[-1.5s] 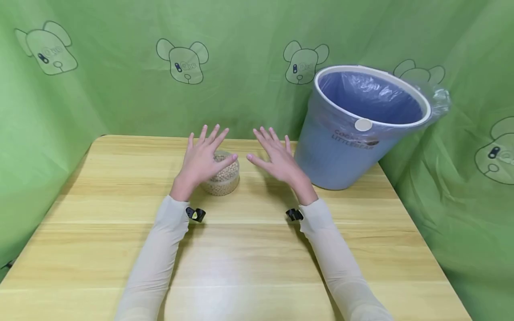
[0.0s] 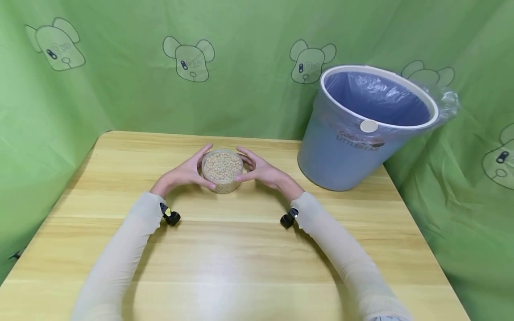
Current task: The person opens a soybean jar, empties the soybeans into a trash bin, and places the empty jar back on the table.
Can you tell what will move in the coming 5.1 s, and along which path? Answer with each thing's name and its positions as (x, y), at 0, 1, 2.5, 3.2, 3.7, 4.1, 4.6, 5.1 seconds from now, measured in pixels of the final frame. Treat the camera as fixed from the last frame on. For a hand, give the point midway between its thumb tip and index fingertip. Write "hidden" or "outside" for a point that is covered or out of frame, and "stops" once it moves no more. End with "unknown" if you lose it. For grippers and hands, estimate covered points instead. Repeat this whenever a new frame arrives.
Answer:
clear round plastic jar: (222, 172) (226, 171) (238, 132) (237, 136) (237, 132) (235, 135) (239, 139) (241, 136)
translucent round lid: (222, 166) (226, 165) (239, 127) (238, 131) (238, 127) (236, 130) (241, 135) (242, 132)
yellow soybeans: (222, 169) (226, 168) (239, 130) (237, 133) (238, 130) (235, 133) (240, 137) (242, 134)
left hand: (226, 164) (235, 168) (251, 132) (250, 137) (252, 133) (249, 134) (251, 138) (255, 136)
right hand: (250, 163) (250, 165) (255, 125) (249, 130) (249, 125) (245, 129) (246, 136) (251, 130)

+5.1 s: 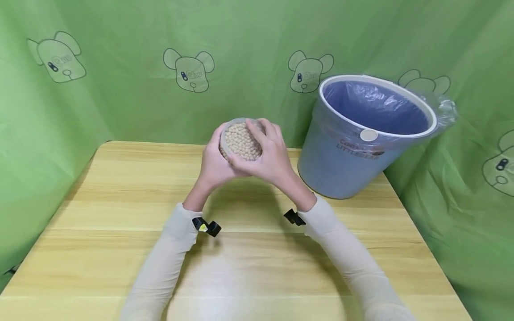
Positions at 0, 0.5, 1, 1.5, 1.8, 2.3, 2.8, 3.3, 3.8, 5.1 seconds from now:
clear round plastic jar: (241, 144) (238, 145) (235, 144) (235, 143) (235, 145) (229, 146) (217, 137) stops
translucent round lid: (243, 141) (240, 141) (238, 139) (240, 136) (239, 139) (253, 132) (269, 140) (265, 163) (263, 174) (264, 178)
yellow soybeans: (242, 143) (238, 144) (236, 142) (236, 139) (235, 143) (227, 143) (217, 133) stops
left hand: (254, 145) (251, 144) (252, 145) (252, 142) (251, 144) (245, 143) (229, 134) stops
right hand: (251, 138) (249, 139) (249, 137) (249, 133) (249, 137) (262, 131) (277, 140) (274, 161) (272, 173) (271, 176)

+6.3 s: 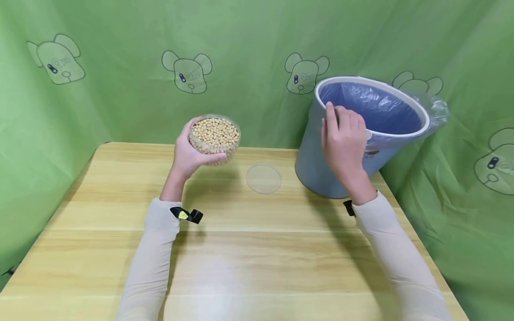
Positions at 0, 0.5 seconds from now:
clear round plastic jar: (215, 139) (226, 140)
yellow soybeans: (215, 136) (226, 137)
left hand: (226, 136) (237, 137)

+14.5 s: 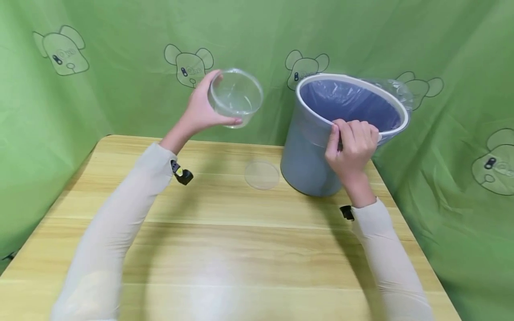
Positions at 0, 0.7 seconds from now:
clear round plastic jar: (236, 97) (201, 146)
left hand: (245, 97) (209, 147)

